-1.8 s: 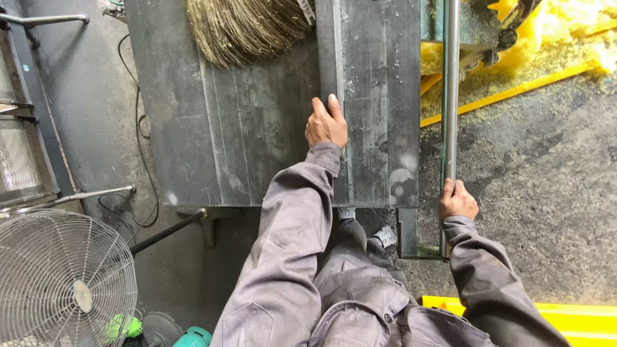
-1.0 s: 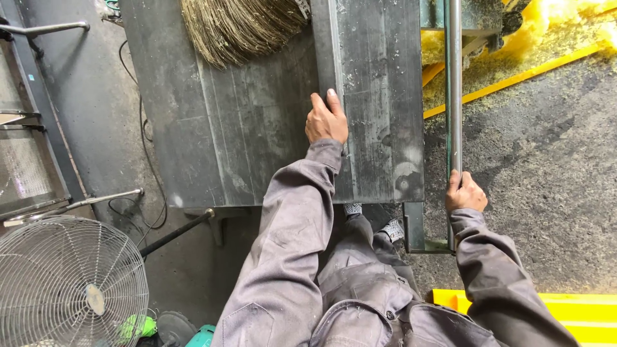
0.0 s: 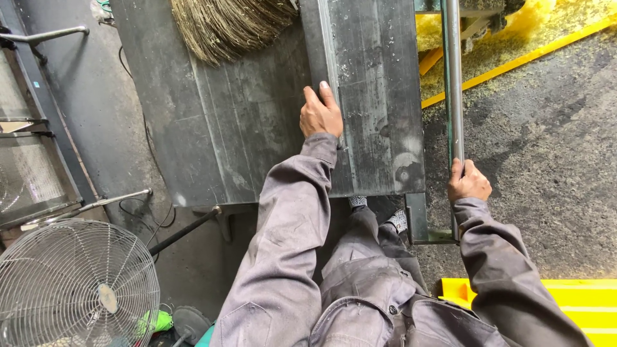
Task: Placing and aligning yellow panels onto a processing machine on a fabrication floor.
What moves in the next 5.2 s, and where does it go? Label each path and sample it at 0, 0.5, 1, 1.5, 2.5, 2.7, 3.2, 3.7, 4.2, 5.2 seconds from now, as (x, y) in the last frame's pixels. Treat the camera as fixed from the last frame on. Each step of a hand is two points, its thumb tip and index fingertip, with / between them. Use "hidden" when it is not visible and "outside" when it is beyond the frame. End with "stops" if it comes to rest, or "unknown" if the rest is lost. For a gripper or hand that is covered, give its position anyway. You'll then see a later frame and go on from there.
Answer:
large yellow plastic panel: hidden hidden hidden hidden (397, 47) (414, 71) (460, 138) (496, 192) (517, 234) (523, 234)
long yellow plastic strip: hidden hidden hidden hidden (306, 86) (306, 86) (334, 151) (377, 224) (401, 243) (424, 256)
left hand: (324, 83)/(319, 98) (323, 82)/(319, 97) (321, 79)/(318, 94) (317, 70)/(313, 82) (304, 73)/(302, 80) (302, 98)/(301, 107) (331, 155)/(307, 138) (407, 146)/(393, 117) (422, 144)/(403, 117) (445, 178)/(422, 141)
right hand: (456, 160)/(461, 172) (457, 157)/(462, 170) (459, 152)/(464, 164) (454, 144)/(459, 154) (420, 48)/(422, 33) unknown

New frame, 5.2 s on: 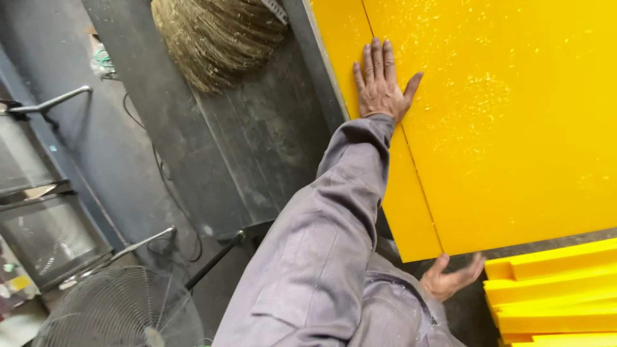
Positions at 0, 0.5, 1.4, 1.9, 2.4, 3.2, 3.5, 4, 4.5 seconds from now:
large yellow plastic panel: (511, 111) (506, 71) outside stops
long yellow plastic strip: (381, 125) (358, 94) (442, 185) (584, 210) (583, 200) outside outside outside (598, 175)
left hand: (416, 77)/(384, 45) (397, 62)/(360, 31) (369, 102)/(375, 99) (530, 164)/(514, 157) (548, 154)/(527, 147) (564, 146)/(548, 132) (587, 150)/(571, 133) (588, 129)/(575, 120) (480, 80)/(471, 76)
right hand: (435, 254)/(465, 251) (420, 231)/(419, 229) (463, 282)/(449, 279) (377, 279)/(362, 269) (433, 228)/(417, 224) (533, 200)/(509, 206) (556, 204)/(530, 205) (523, 181)/(509, 179) (544, 183)/(540, 182)

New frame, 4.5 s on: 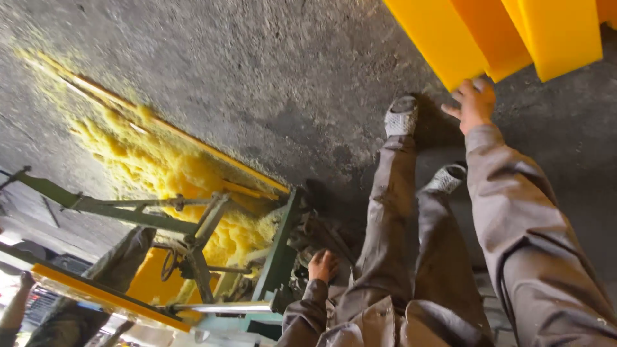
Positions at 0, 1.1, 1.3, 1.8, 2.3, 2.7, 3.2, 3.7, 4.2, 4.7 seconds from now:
long yellow plastic strip: (429, 29) outside stops
left hand: (327, 250)/(329, 247) (325, 269)/(325, 263) (262, 196)/(264, 189) (286, 194)/(296, 193) (375, 248)/(390, 242) (502, 256)/(525, 240) (416, 295)/(429, 288) (228, 316)/(236, 311) (209, 307)/(221, 300) (208, 314)/(221, 308)
right hand: (462, 82)/(465, 75) (569, 169)/(572, 155) (577, 120)/(573, 108) (531, 13)/outside outside outside (234, 106)/(233, 91) (216, 243)/(209, 232) (223, 243)/(216, 229) (206, 248)/(203, 232)

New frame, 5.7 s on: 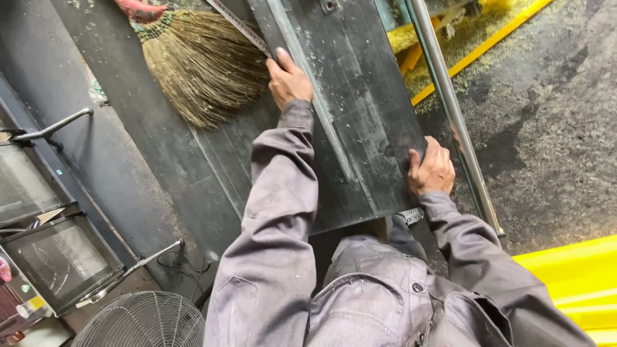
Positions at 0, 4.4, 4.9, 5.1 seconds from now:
long yellow plastic strip: hidden (331, 110) (342, 102) (346, 100)
right hand: (412, 150)/(430, 138) (362, 162)/(375, 141) (366, 169)/(379, 148) (365, 169)/(378, 149)

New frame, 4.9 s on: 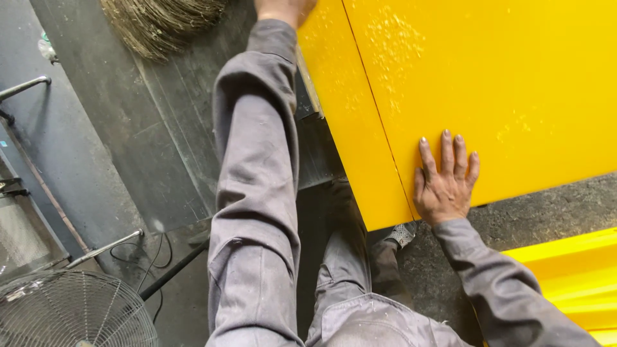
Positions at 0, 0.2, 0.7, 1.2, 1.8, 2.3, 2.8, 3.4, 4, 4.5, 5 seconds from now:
large yellow plastic panel: (492, 92) (489, 86) (488, 71) outside outside outside outside outside outside hidden hidden
long yellow plastic strip: (351, 108) (351, 104) (354, 99) (339, 123) (330, 231) (408, 263) (423, 259) (509, 217) (544, 207) hidden hidden
right hand: (417, 171)/(424, 142) (417, 171)/(423, 143) (421, 170)/(425, 145) (414, 238)/(446, 235) (399, 315)/(389, 313) (328, 344)/(312, 340) unknown

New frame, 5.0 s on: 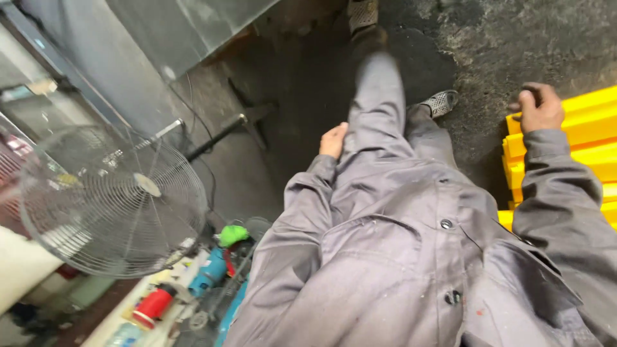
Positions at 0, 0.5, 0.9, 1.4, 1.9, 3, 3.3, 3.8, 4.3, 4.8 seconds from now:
left hand: (345, 126)/(346, 129) (349, 110)/(356, 115) outside outside outside outside outside stops
right hand: (523, 95)/(522, 86) (521, 79)/(522, 76) (523, 1)/(526, 1) outside/(507, 5) outside/(507, 7) outside outside outside stops

